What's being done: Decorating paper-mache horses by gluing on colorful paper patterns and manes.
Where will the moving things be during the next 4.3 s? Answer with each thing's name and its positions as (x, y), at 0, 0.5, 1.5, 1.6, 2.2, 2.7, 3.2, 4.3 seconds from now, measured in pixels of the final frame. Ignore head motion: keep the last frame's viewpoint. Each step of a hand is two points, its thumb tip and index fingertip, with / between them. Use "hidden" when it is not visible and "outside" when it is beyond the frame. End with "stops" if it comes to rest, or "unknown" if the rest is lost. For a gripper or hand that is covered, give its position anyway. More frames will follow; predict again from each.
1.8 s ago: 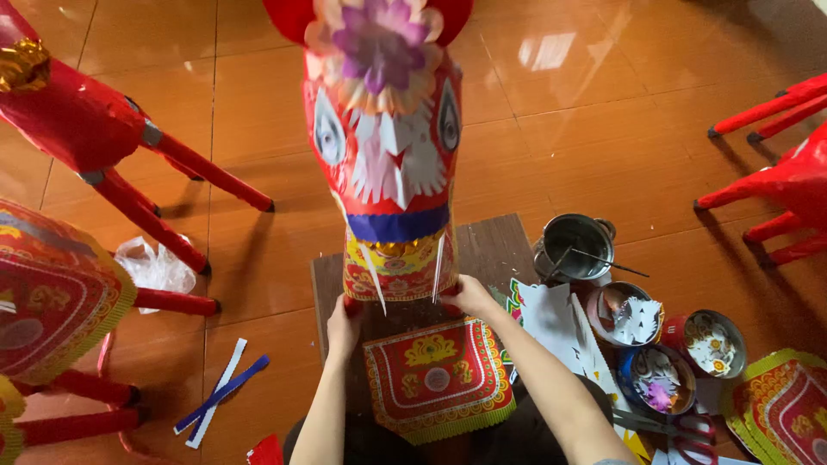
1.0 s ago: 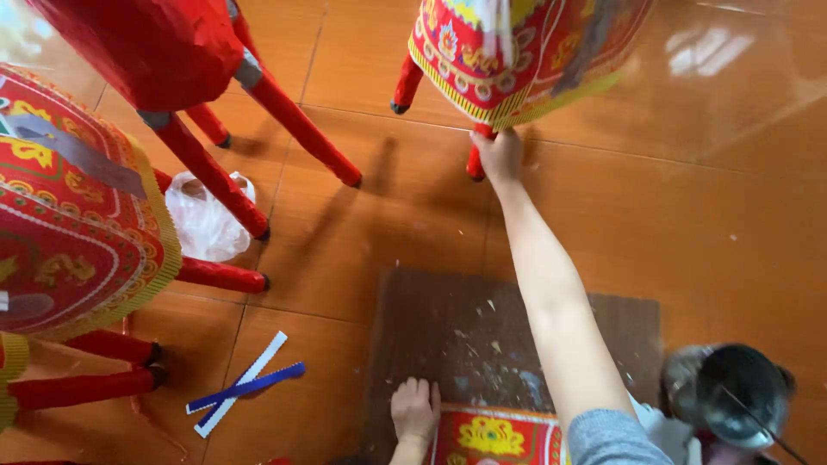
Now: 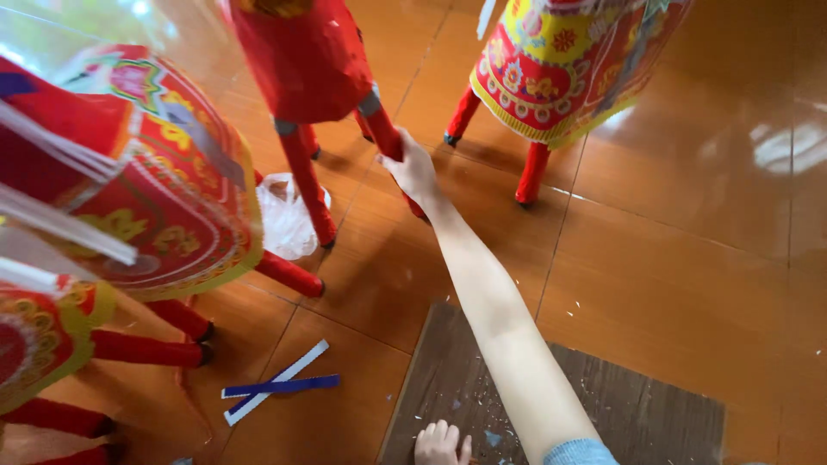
plain red paper horse: (308, 62) (408, 227) outside outside (563, 402) (579, 420) (560, 380) (598, 366)
left hand: (471, 433)/(452, 441) (471, 454)/(455, 449) outside outside outside outside outside outside
right hand: (376, 158)/(385, 131) (486, 390)/(511, 373) outside outside outside outside outside unknown

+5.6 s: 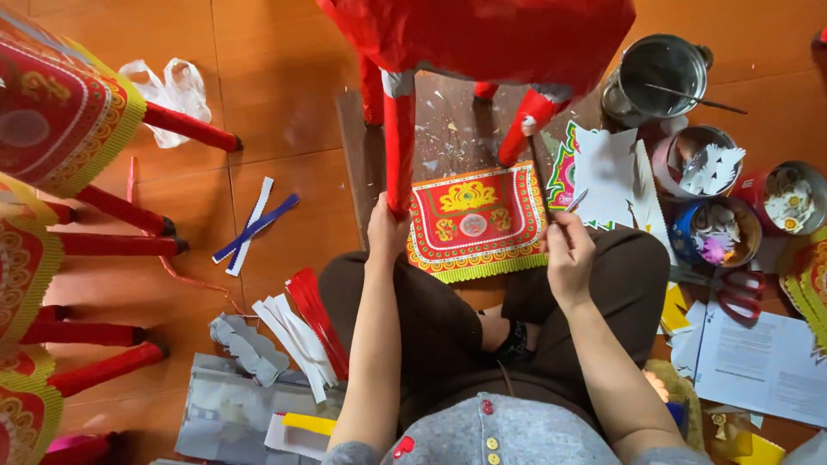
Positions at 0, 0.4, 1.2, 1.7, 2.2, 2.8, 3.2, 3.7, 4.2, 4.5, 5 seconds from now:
plain red paper horse: (478, 39) (448, 38) (434, 26) (447, 22) (446, 21) (455, 49) (475, 97) stops
thin glue brush: (538, 171) (472, 175) (594, 112) (512, 142) (615, 109) (646, 98) (645, 122) (499, 211) (479, 216) (496, 244) (489, 239)
left hand: (410, 212)/(397, 200) (413, 216)/(400, 201) (419, 216)/(400, 201) (420, 215)/(402, 203) (418, 213)/(400, 203) (414, 243)/(391, 231) (454, 257)/(448, 228) (459, 274)/(438, 226) (462, 286)/(438, 230) stops
right hand: (552, 226)/(544, 218) (487, 216)/(485, 210) (553, 158)/(554, 154) (485, 171)/(482, 168) (592, 155)/(576, 155) (651, 135)/(652, 122) (662, 161)/(662, 150) (537, 221)/(527, 214) (510, 218)/(506, 217) (527, 233)/(521, 234) (518, 233)/(517, 229)

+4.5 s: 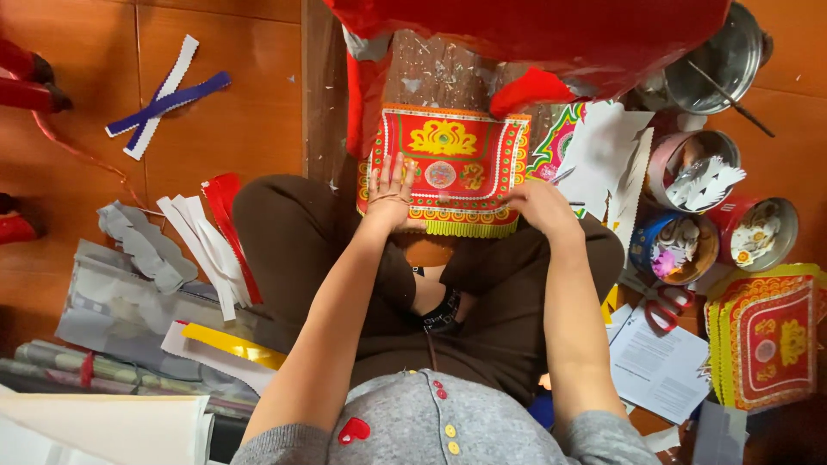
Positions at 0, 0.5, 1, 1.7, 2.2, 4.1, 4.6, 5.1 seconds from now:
thin glue brush: (473, 199) (467, 190) (480, 203) (707, 102) stops
left hand: (424, 231)/(412, 163) (425, 230)/(414, 163) (419, 207)/(419, 162) (441, 218)/(424, 158) (374, 197)/(368, 186) unknown
right hand: (511, 198)/(504, 195) (501, 193)/(501, 188) (520, 205)/(516, 201) (625, 121)/(627, 117) (519, 218)/(526, 214) (523, 228)/(520, 220) (522, 222)/(520, 217) (518, 222)/(517, 216)

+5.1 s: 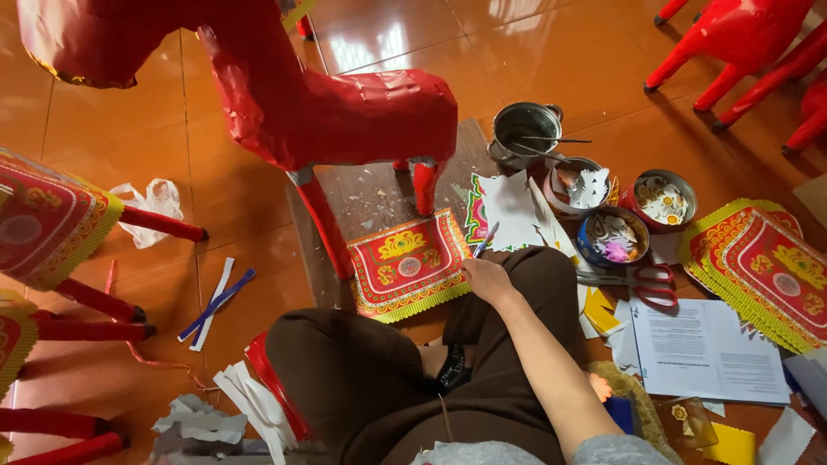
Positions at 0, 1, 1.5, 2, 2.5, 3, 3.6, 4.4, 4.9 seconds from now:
red and yellow patterned saddle paper: (410, 265) (410, 265) (410, 265) (410, 265) (410, 265) (410, 265) (401, 295) (437, 250) (389, 188)
grey scalloped paper cutout: hidden (380, 258) (378, 227) (386, 226) (388, 183) stops
left hand: (144, 432)/(139, 443) (392, 270)/(390, 261) (390, 250)/(391, 239) (414, 265)/(408, 243) (404, 260)/(399, 246) (353, 300)/(355, 296) (362, 289)/(356, 266) (342, 257)/(343, 250) (302, 164)/(305, 175)
right hand: (463, 273)/(463, 271) (402, 273)/(405, 280) (412, 277)/(414, 273) (414, 296)/(407, 285) (456, 247)/(467, 228) (463, 244)/(470, 250) (428, 298)/(431, 300) (506, 180)/(510, 178) (463, 131)/(467, 128)

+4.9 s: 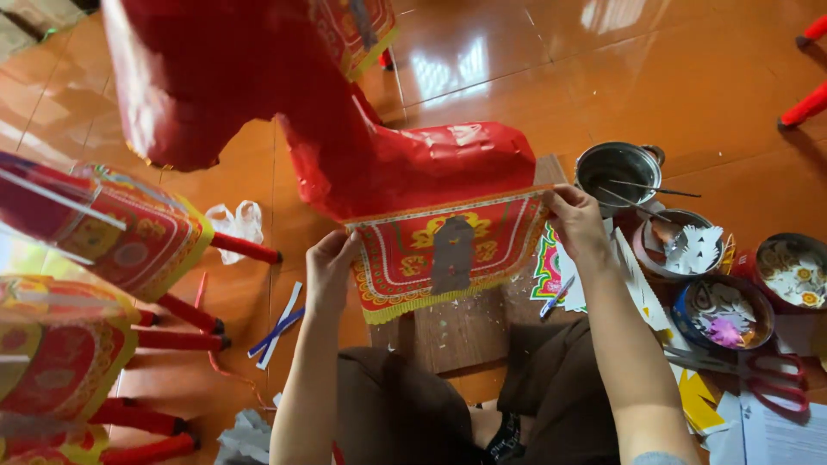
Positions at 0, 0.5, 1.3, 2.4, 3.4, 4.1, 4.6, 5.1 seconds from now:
red and yellow patterned saddle paper: (450, 252) (441, 235) (439, 231) (447, 232) (440, 231) stops
left hand: (361, 231)/(363, 241) (351, 227)/(349, 232) (465, 185)/(459, 166) (471, 169)/(450, 150) (313, 209)/(258, 181) (361, 225)/(287, 167) (360, 222)/(288, 166) (319, 234)/(251, 195)
right hand: (539, 194)/(543, 193) (523, 177)/(529, 182) (522, 175)/(528, 182) (526, 174)/(531, 179) (561, 325)/(562, 315) (451, 223)/(439, 203) (496, 200)/(487, 184) (524, 274)/(519, 263)

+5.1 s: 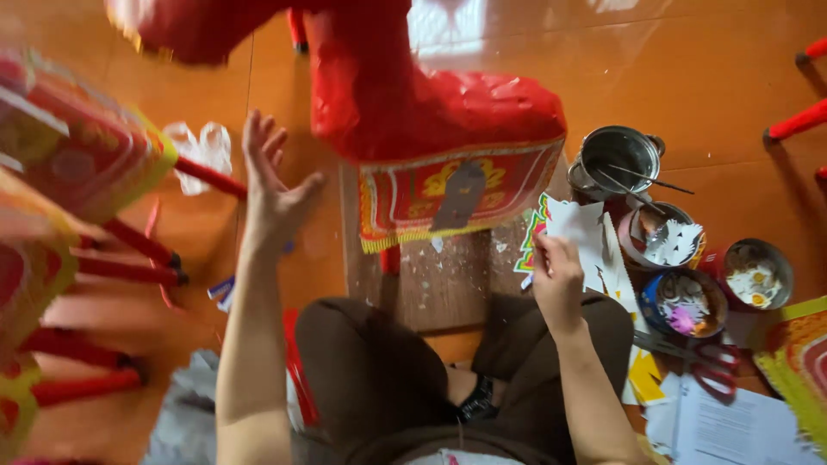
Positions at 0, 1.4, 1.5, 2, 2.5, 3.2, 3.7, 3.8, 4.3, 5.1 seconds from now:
white paper strips: hidden (280, 374) (265, 369) (250, 234) (342, 83) (326, 44) (316, 50) (306, 37) (307, 140) hidden
left hand: (330, 175)/(251, 114) (251, 331)/(249, 335) (239, 334)/(240, 330) (214, 197)/(210, 197) outside outside outside outside (466, 334)/(468, 332) (481, 354)/(479, 359)
right hand: (536, 248)/(535, 237) (556, 284)/(556, 287) (559, 286)/(559, 286) (565, 287)/(564, 284) (566, 285)/(565, 282) (567, 286)/(564, 283) (567, 284)/(565, 282) (568, 282)/(566, 280) (618, 297)/(616, 298) (732, 295)/(727, 296)

